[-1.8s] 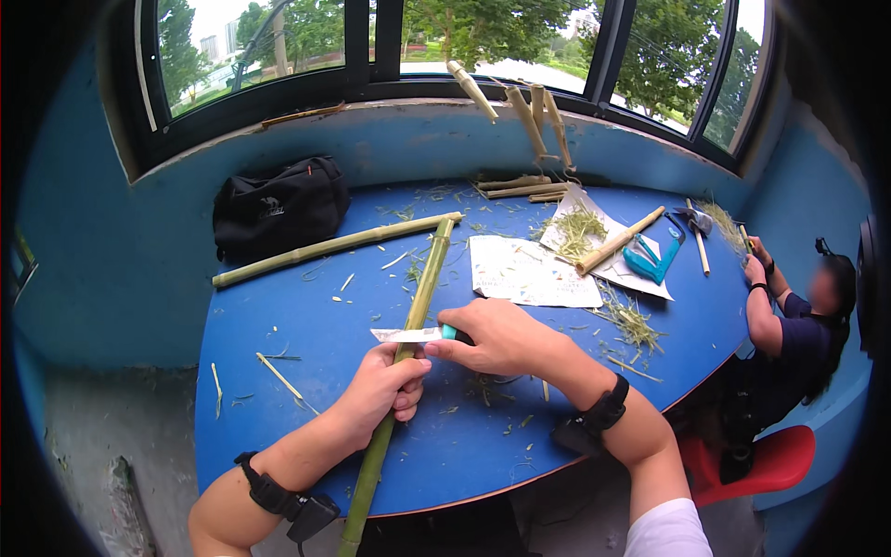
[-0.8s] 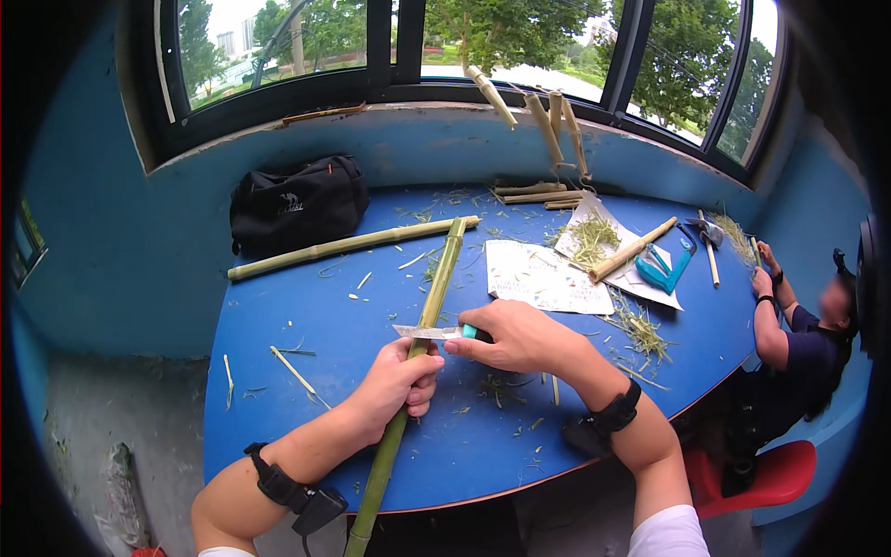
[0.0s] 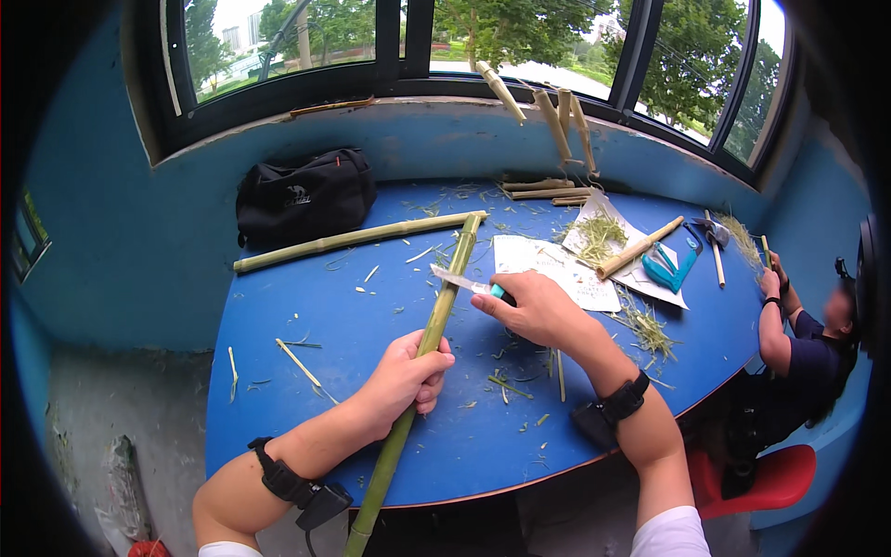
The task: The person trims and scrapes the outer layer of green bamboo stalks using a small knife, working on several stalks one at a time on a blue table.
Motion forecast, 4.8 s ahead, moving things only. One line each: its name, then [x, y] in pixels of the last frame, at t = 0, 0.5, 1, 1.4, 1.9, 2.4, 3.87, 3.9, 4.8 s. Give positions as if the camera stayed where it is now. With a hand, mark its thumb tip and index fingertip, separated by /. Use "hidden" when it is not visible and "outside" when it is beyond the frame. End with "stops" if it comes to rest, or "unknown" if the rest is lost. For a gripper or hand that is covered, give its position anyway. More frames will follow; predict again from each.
small knife with teal and black handle: [496, 291] [483, 313] [514, 269] [478, 322] [509, 274] [479, 318] [479, 324] stops
left hand: [459, 357]/[450, 355] [458, 358]/[450, 356] [460, 369]/[450, 363] [457, 361]/[448, 357] [455, 366]/[444, 360] [451, 361]/[443, 357] [444, 344]/[448, 342] [442, 344]/[450, 344] [450, 361]/[441, 353]
right hand: [476, 304]/[505, 311] [465, 329]/[495, 328] [493, 275]/[522, 290] [460, 339]/[494, 335] [486, 286]/[514, 299] [461, 331]/[493, 331] [467, 344]/[494, 336] [468, 343]/[493, 337] [489, 333]/[491, 331]

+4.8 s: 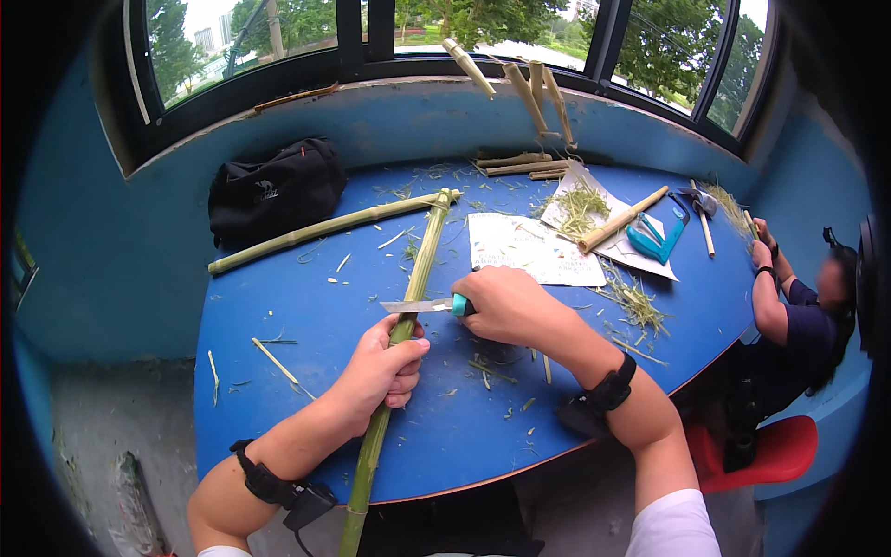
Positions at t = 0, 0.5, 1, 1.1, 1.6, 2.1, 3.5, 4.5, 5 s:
green partly scraped bamboo stalk: [401, 331] [397, 333] [410, 341] [409, 338] [406, 335] [417, 344] [404, 344] [388, 344] [402, 342]
small knife with teal and black handle: [458, 305] [457, 299] [508, 234] [503, 241] [474, 289] [504, 232] [473, 291] [467, 287] [504, 238]
left hand: [435, 346]/[426, 338] [432, 347]/[422, 342] [438, 365]/[421, 355] [439, 361]/[423, 354] [442, 342]/[426, 335] [453, 361]/[439, 353] [444, 343]/[426, 333] [422, 330]/[412, 322] [437, 339]/[427, 329]
right hand: [474, 315]/[476, 312] [476, 311]/[477, 306] [508, 251]/[514, 250] [502, 253]/[513, 254] [486, 301]/[488, 297] [507, 242]/[520, 244] [485, 301]/[491, 297] [478, 296]/[481, 293] [494, 249]/[513, 251]

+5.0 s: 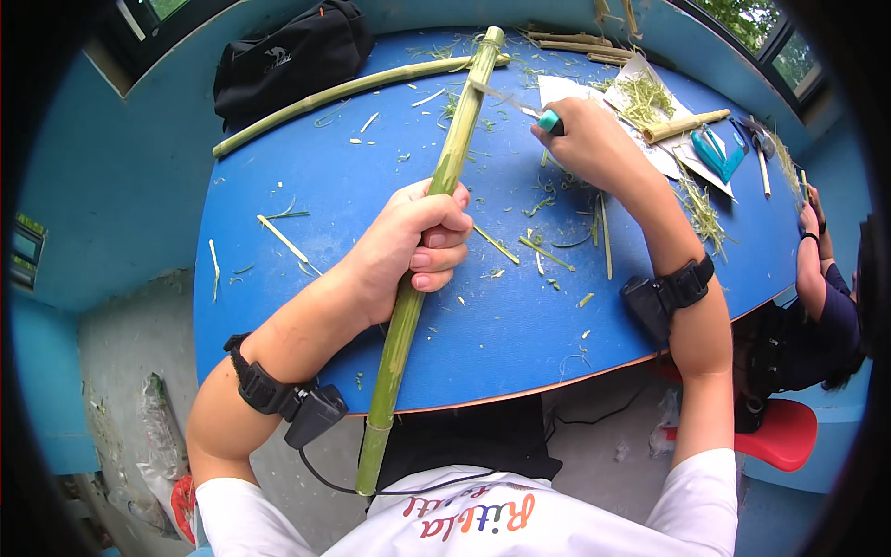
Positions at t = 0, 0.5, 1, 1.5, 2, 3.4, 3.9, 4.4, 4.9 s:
green partly scraped bamboo stalk: [430, 223] [415, 225] [419, 222] [418, 232] [420, 223] [450, 233] [454, 235] [432, 231] [442, 231]
small knife with teal and black handle: [548, 121] [502, 143] [499, 162] [523, 110] [489, 140] [569, 95] [596, 85] [551, 123] [516, 166]
left hand: [471, 220]/[460, 209] [453, 216]/[438, 207] [455, 217]/[445, 204] [456, 220]/[446, 209] [461, 222]/[443, 209] [485, 244]/[475, 230] [491, 244]/[481, 229] [471, 217]/[467, 204] [496, 191]/[478, 206]
right hand: [537, 132]/[558, 137] [522, 150]/[525, 148] [514, 172]/[517, 170] [536, 125]/[536, 124] [508, 155]/[507, 150] [541, 112]/[563, 128] [562, 93]/[603, 113] [533, 132]/[563, 138] [517, 177]/[528, 174]

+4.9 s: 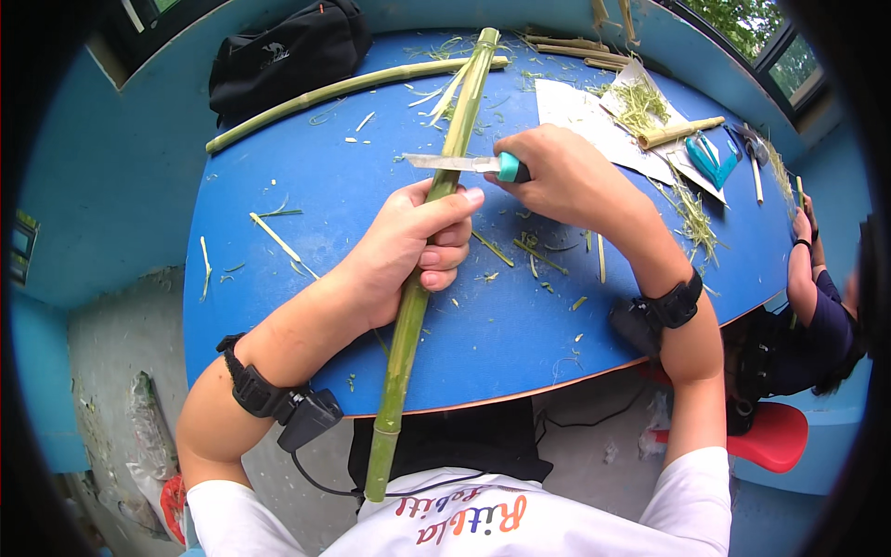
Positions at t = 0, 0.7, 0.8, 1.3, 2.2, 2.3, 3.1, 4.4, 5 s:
green partly scraped bamboo stalk: [430, 230] [426, 230] [415, 229] [421, 244] [422, 239] [421, 239] [415, 243] [414, 209] [403, 196]
small knife with teal and black handle: [507, 167] [529, 125] [504, 152] [521, 136] [516, 154] [514, 155] [494, 165] [486, 146] [438, 176]
left hand: [484, 191]/[466, 206] [472, 227]/[438, 223] [462, 215]/[431, 218] [464, 247]/[441, 234] [460, 245]/[442, 236] [460, 242]/[443, 234] [460, 247]/[434, 237] [425, 218]/[422, 220] [415, 210]/[414, 208]
right hand: [507, 179]/[518, 176] [535, 136]/[534, 136] [511, 164]/[516, 163] [523, 158]/[526, 156] [525, 167]/[526, 167] [523, 170]/[524, 168] [510, 179]/[512, 177] [493, 166]/[492, 162] [445, 194]/[453, 185]

